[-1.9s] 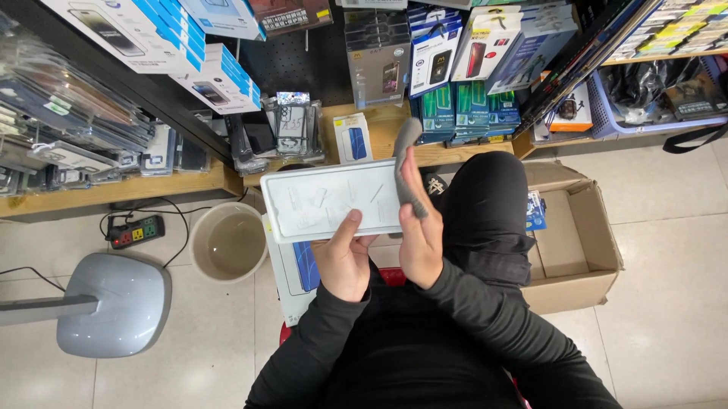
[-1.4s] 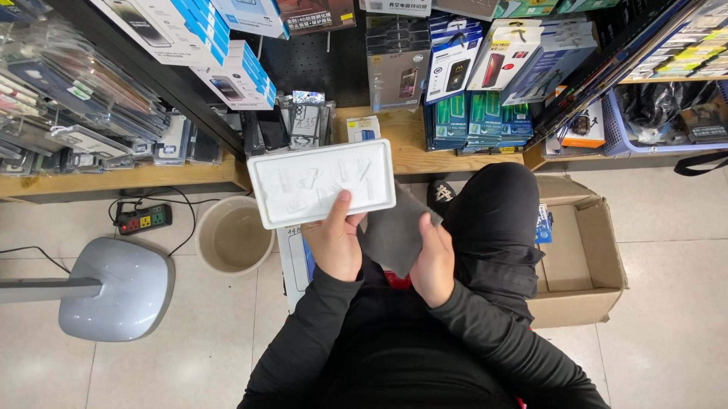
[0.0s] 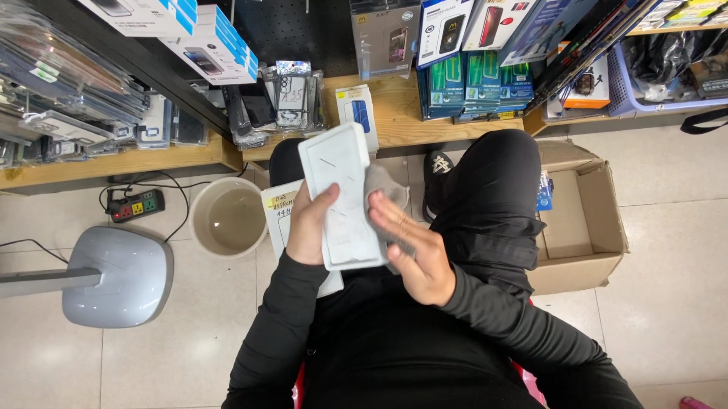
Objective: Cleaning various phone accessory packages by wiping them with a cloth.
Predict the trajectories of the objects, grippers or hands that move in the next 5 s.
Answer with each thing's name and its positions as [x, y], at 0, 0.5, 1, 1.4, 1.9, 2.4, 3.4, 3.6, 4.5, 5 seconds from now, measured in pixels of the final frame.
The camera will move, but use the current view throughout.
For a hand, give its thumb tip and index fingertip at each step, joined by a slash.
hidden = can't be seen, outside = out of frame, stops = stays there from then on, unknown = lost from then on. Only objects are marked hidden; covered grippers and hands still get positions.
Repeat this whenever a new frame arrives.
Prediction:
white plastic tray: [342, 198] [327, 177] [314, 173] [328, 175] [309, 161] [313, 163] [296, 173] [315, 177] [328, 155] [326, 158]
gray cleaning cloth: [386, 199] [374, 207] [395, 221] [396, 206] [389, 168] [397, 156] [379, 12] [382, 26] stops
stack of white screen protector sleeves: [342, 198] [327, 177] [314, 173] [328, 175] [309, 159] [312, 161] [296, 173] [315, 177] [379, 156] [373, 151]
left hand: [335, 185]/[332, 162] [317, 163]/[305, 143] [287, 171]/[308, 141] [294, 169]/[322, 138] [267, 155]/[295, 138] [271, 158]/[296, 135] [260, 170]/[309, 147] [279, 166]/[322, 147] [329, 146]/[331, 130] [307, 143]/[330, 134]
right hand: [386, 248]/[368, 213] [388, 224]/[366, 200] [404, 216]/[384, 198] [397, 201]/[382, 175] [372, 213]/[366, 179] [385, 193]/[380, 162] [419, 2]/[421, 13] [392, 58]/[394, 53] [380, 125]/[373, 135] [358, 164]/[366, 143]

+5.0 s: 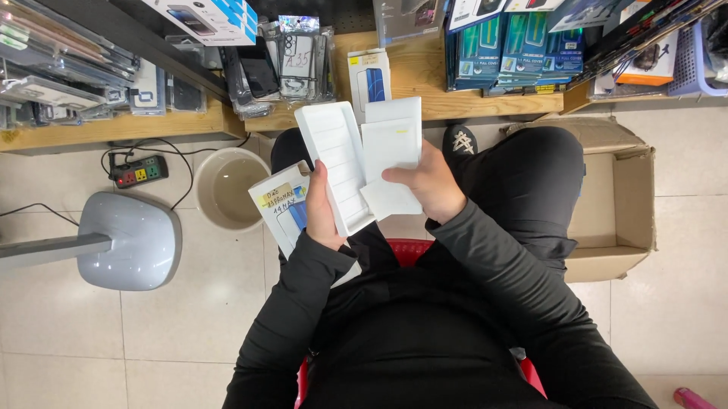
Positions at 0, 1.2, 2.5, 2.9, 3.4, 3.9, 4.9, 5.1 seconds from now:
white plastic tray: [337, 167] [354, 171] [396, 150] [386, 148] [382, 205] [399, 157] [408, 327] [393, 378]
white screen protector box with blue phone picture: [288, 216] [288, 216] [288, 216] [288, 216] [288, 216] [316, 244] [348, 294] [352, 307]
stack of white screen protector sleeves: [392, 156] [398, 140] [395, 151] [386, 148] [382, 205] [399, 157] hidden hidden
left hand: [313, 153]/[342, 134] [356, 166]/[344, 131] [344, 183]/[316, 146] [347, 179]/[314, 145] [329, 182]/[306, 152] [291, 223]/[265, 185] [326, 327]/[307, 310] [321, 332]/[310, 325]
right hand: [374, 173]/[385, 144] [387, 154]/[402, 134] [408, 132]/[405, 125] [419, 151]/[423, 123] [392, 201]/[385, 191] [410, 162]/[398, 148] [410, 340]/[405, 280] [397, 387]/[393, 352]

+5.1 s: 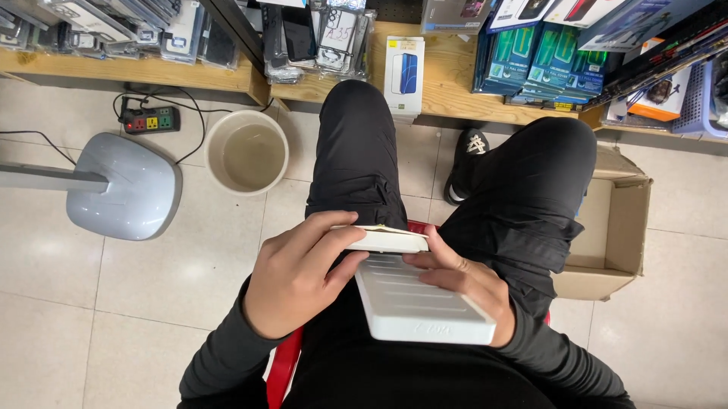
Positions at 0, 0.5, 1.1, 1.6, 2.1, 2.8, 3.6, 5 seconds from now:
white plastic tray: [421, 302] [426, 315] [443, 343] [426, 326] [555, 287] [503, 196] [402, 219] hidden
white screen protector box with blue phone picture: [384, 237] [393, 228] [398, 253] [380, 246] [382, 246] [394, 237] [397, 215] [373, 210]
left hand: [361, 246]/[356, 232] [378, 231]/[378, 230] [393, 259]/[389, 265] [376, 254]/[361, 250] [357, 237]/[368, 250] [376, 238]/[365, 231] [373, 226]/[380, 230] [367, 221]/[368, 222]
right hand: [425, 309]/[423, 279] [429, 313]/[420, 291] [472, 300]/[457, 306] [452, 298]/[444, 295] [566, 274]/[535, 260] [487, 221]/[504, 193] [433, 239]/[439, 201] [492, 84]/[477, 82]

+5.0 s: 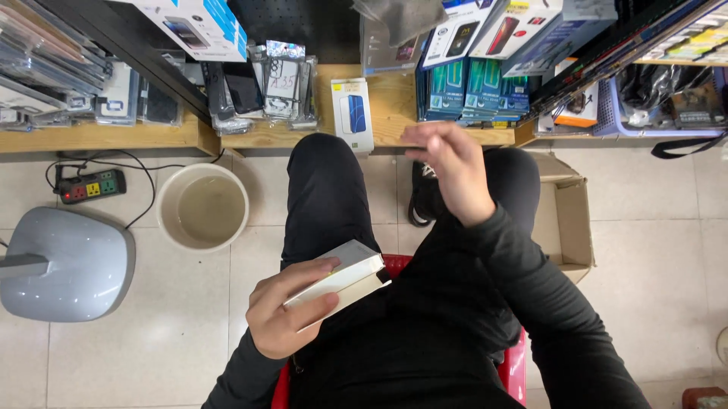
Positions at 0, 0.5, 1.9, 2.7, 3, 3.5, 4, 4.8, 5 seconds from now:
gray cleaning cloth: [400, 16] [403, 27] [450, 220] [468, 227] [437, 213] [439, 208] [462, 231] [488, 245] [442, 274]
white screen protector box with blue phone picture: [338, 283] [320, 232] [374, 246] [373, 247] [369, 242] [372, 242] [374, 241] [373, 239] [356, 250]
left hand: [335, 285]/[335, 291] [321, 247]/[316, 241] [402, 267]/[403, 272] [394, 267]/[400, 269] [401, 261]/[402, 264] [408, 264]/[413, 266] [406, 260]/[411, 259] [357, 256]/[402, 279] [389, 282]/[388, 256]
right hand: [430, 140]/[417, 135] [417, 23]/[429, 21] [447, 249]/[419, 239] [486, 214]/[455, 207] [445, 243]/[416, 228] [447, 240]/[422, 221] [477, 214]/[448, 211] [514, 266]/[485, 256] [449, 309]/[412, 292]

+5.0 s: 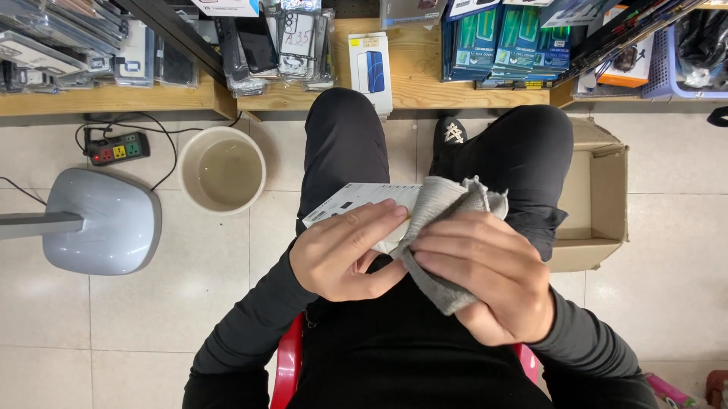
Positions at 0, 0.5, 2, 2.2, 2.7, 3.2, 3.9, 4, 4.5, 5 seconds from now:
gray cleaning cloth: [446, 233] [427, 234] [433, 237] [436, 257] [441, 250] [469, 250] [551, 212] [535, 233] [437, 250] [431, 258]
white screen protector box with blue phone picture: [364, 212] [359, 217] [369, 223] [372, 224] [371, 227] [376, 224] [391, 210] [386, 222] [383, 250] [378, 254]
left hand: [398, 247]/[397, 219] [392, 246]/[396, 261] [362, 241]/[404, 261] [403, 255]/[415, 274] [362, 246]/[369, 280] [384, 230]/[371, 262] [370, 228]/[370, 220] [370, 222]/[364, 202] [359, 230]/[349, 206] [365, 229]/[373, 225]
right hand: [458, 276]/[420, 257] [439, 255]/[404, 240] [444, 275]/[410, 249] [457, 302]/[417, 275] [459, 269]/[422, 260] [515, 314]/[459, 266] [604, 222]/[586, 193] [577, 226]/[555, 194] [425, 245]/[414, 226] [422, 251]/[405, 235]

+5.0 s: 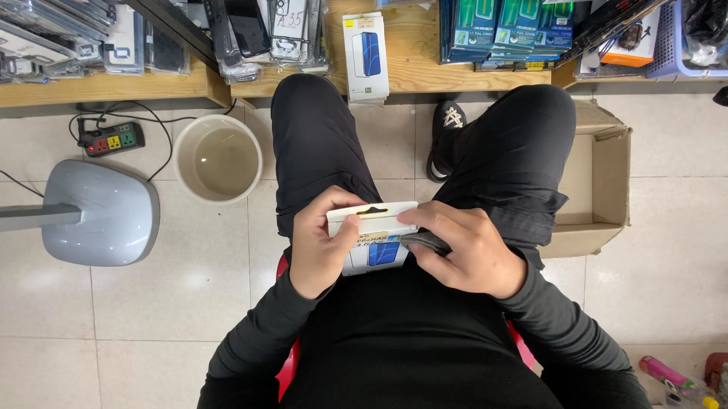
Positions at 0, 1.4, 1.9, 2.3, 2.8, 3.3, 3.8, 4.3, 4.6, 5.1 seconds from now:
gray cleaning cloth: [425, 241] [470, 182] [500, 125] [526, 77] [433, 120] [436, 122] [450, 99] [446, 55] [453, 66] outside
white screen protector box with blue phone picture: [373, 239] [345, 206] [507, 172] [690, 168] [573, 199] [556, 179] [566, 151] [566, 151] hidden hidden
left hand: [359, 213]/[367, 208] [311, 187]/[303, 149] [457, 136]/[453, 120] [521, 68]/[504, 62] [432, 112]/[427, 109] [435, 122]/[432, 119] [442, 109]/[450, 97] [432, 82]/[440, 80] [440, 64]/[446, 59] outside
right hand: [416, 234]/[399, 218] [497, 152]/[477, 145] [523, 182]/[498, 152] [662, 189]/[652, 177] [557, 205]/[557, 210] [534, 187]/[539, 200] [499, 203]/[509, 194] [576, 207]/[593, 223] [544, 24]/[548, 2] outside

